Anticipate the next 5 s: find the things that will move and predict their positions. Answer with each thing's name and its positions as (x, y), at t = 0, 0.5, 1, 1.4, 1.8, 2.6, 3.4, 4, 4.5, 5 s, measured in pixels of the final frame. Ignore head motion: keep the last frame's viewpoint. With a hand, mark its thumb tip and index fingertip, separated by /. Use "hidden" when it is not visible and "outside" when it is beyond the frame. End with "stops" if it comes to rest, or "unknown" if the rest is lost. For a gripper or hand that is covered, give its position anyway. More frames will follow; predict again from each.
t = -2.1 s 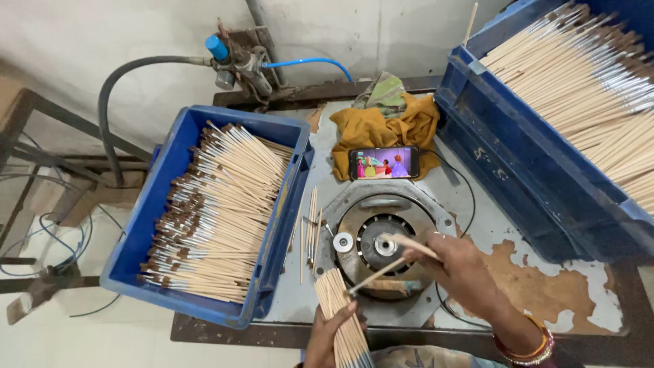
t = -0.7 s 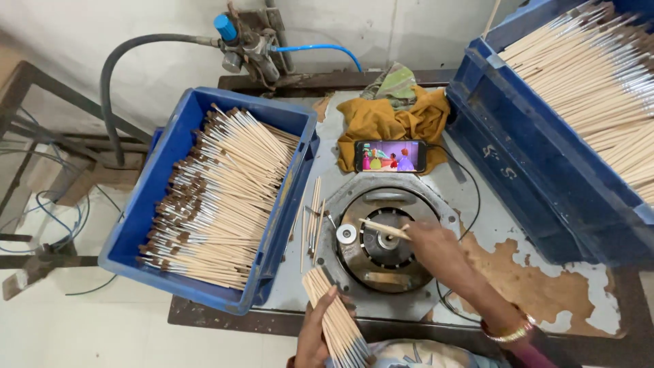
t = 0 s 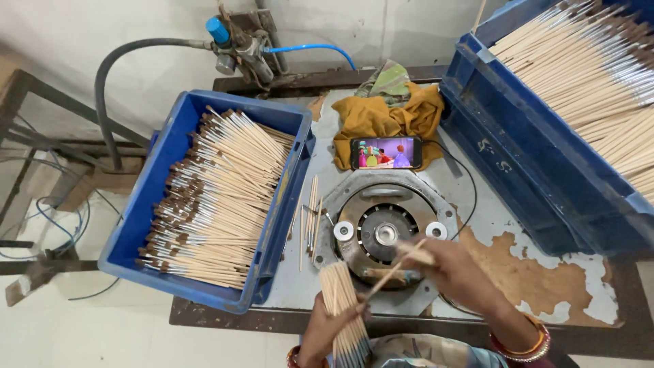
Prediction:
small bunch of wooden paintbrushes: (421, 257) (393, 238) (397, 240) (391, 232) (405, 236) (435, 237) (399, 271) (389, 248) (394, 241) (374, 297)
left hand: (360, 307)/(358, 296) (345, 312)/(337, 300) (352, 306)/(347, 296) (349, 309)/(340, 299) (339, 290)/(343, 287) (352, 295)/(349, 290) (364, 315)/(357, 300) (357, 313)/(348, 297) (336, 294)/(338, 289) (368, 316)/(354, 292)
right hand: (410, 269)/(399, 258) (402, 244)/(391, 228) (416, 243)/(409, 232) (396, 245)/(388, 234) (413, 244)/(405, 230) (410, 254)/(409, 241) (399, 286)/(395, 274) (389, 255)/(385, 242) (407, 241)/(396, 222) (376, 295)/(378, 280)

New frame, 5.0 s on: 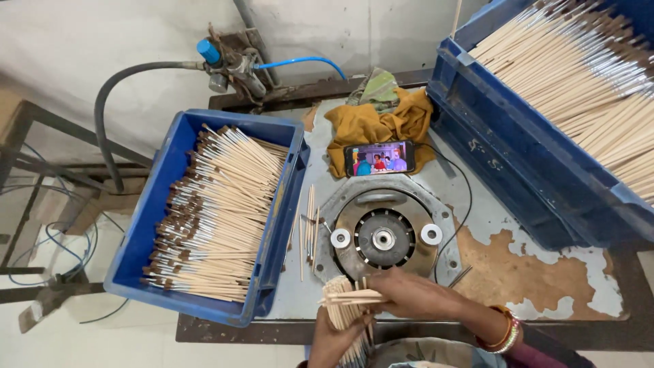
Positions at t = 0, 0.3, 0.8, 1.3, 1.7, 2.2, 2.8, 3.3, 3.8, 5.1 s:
small bunch of wooden paintbrushes: (368, 297) (384, 239) (364, 284) (383, 243) (364, 295) (374, 292) (385, 251) (381, 244) (382, 264) (389, 242)
left hand: (364, 317)/(350, 294) (355, 306)/(350, 298) (361, 317)/(355, 303) (341, 304)/(340, 297) (363, 322)/(357, 299) (372, 319)/(363, 298) (344, 304)/(340, 300) (348, 301)/(338, 296) (353, 323)/(347, 306) (339, 298)/(344, 294)
right hand: (370, 296)/(371, 281) (404, 235)/(392, 225) (373, 290)/(369, 271) (395, 243)/(386, 228) (367, 294)/(366, 276) (372, 305)/(377, 289) (400, 250)/(394, 240) (401, 244)/(390, 229) (390, 269)/(386, 243) (404, 242)/(392, 226)

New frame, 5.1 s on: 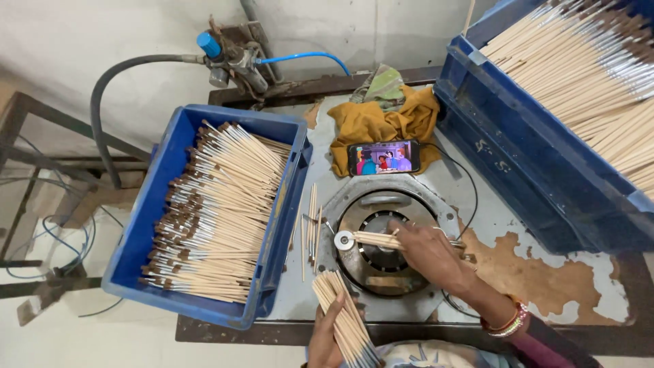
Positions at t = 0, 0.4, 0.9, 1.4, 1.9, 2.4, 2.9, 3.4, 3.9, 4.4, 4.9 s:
large bunch of wooden paintbrushes: (345, 320) (342, 318) (349, 324) (349, 321) (345, 322) (347, 315) (344, 324) (348, 316) (351, 320) (359, 321) (362, 329)
small bunch of wooden paintbrushes: (390, 241) (388, 253) (393, 248) (373, 302) (384, 247) (411, 259) (386, 247) (392, 245) (396, 253) (398, 264) (400, 269)
left hand: (339, 297)/(345, 292) (358, 313)/(350, 298) (343, 303)/(347, 298) (372, 317)/(366, 299) (349, 311)/(348, 303) (360, 301)/(359, 296) (354, 314)/(352, 305) (349, 298)/(348, 290) (361, 310)/(358, 298) (373, 311)/(367, 297) (379, 325)/(365, 303)
right hand: (405, 241)/(393, 225) (399, 255)/(389, 229) (403, 249)/(394, 236) (376, 306)/(370, 289) (393, 245)/(383, 231) (395, 286)/(392, 269) (394, 251)/(389, 242) (406, 247)/(391, 226) (395, 267)/(386, 259) (381, 277)/(388, 277) (381, 278)/(379, 280)

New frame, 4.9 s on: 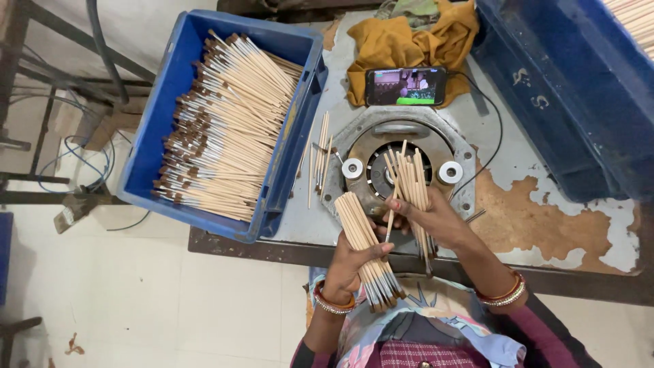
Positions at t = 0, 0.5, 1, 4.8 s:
large bunch of wooden paintbrushes: (368, 250) (355, 246) (340, 228) (200, 185)
small bunch of wooden paintbrushes: (414, 196) (403, 245) outside hidden
left hand: (386, 248)/(373, 228) (365, 234)/(357, 220) (356, 225)/(349, 217) (186, 160)/(190, 153)
right hand: (393, 203)/(390, 207) (391, 253)/(388, 248) outside outside

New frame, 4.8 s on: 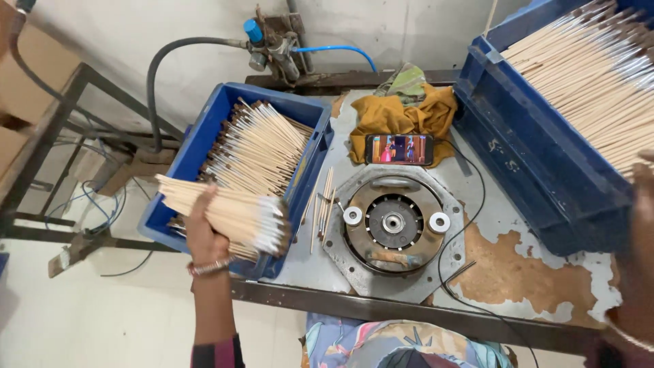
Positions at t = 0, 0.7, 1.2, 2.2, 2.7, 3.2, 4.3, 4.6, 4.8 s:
large bunch of wooden paintbrushes: (225, 213) (360, 311) (330, 288) (346, 293) (345, 298) (347, 293) (345, 297) (347, 291) (347, 286)
small bunch of wooden paintbrushes: hidden hidden (415, 202) (397, 245) (392, 210) (395, 211) (389, 220) (369, 255) (411, 230)
left hand: (217, 189)/(220, 185) (366, 288)/(359, 261) (336, 266)/(332, 259) (357, 275)/(351, 263) (347, 278)/(344, 270) (351, 269)/(348, 263) (347, 279)/(344, 269) (358, 276)/(350, 257) (362, 273)/(354, 252)
right hand: (621, 191)/(621, 180) (337, 267)/(332, 257) (425, 203)/(420, 208) (399, 259)/(394, 250) (391, 220)/(394, 216) (409, 223)/(402, 208) (402, 224)/(395, 210) (382, 254)/(374, 241) (405, 250)/(398, 236)

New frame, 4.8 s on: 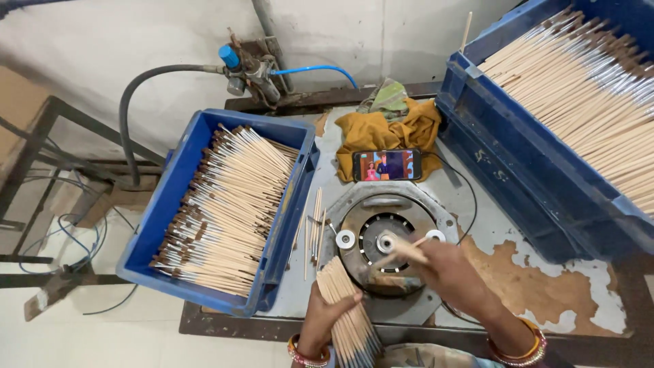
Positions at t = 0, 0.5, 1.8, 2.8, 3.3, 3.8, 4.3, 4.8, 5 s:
small bunch of wooden paintbrushes: (409, 250) (386, 245) (382, 236) (383, 240) (403, 256) (380, 236) (386, 237) (365, 288) (412, 240)
left hand: (361, 299)/(351, 276) (353, 306)/(344, 290) (356, 305)/(350, 289) (346, 310)/(337, 294) (358, 296)/(348, 281) (350, 300)/(345, 289) (351, 295)/(350, 290) (363, 305)/(355, 285) (359, 297)/(349, 281)
right hand: (405, 272)/(396, 257) (391, 253)/(383, 237) (402, 242)/(395, 230) (396, 241)/(388, 229) (399, 273)/(389, 259) (393, 246)/(383, 231) (403, 240)/(396, 226) (379, 290)/(373, 271) (404, 259)/(398, 247)

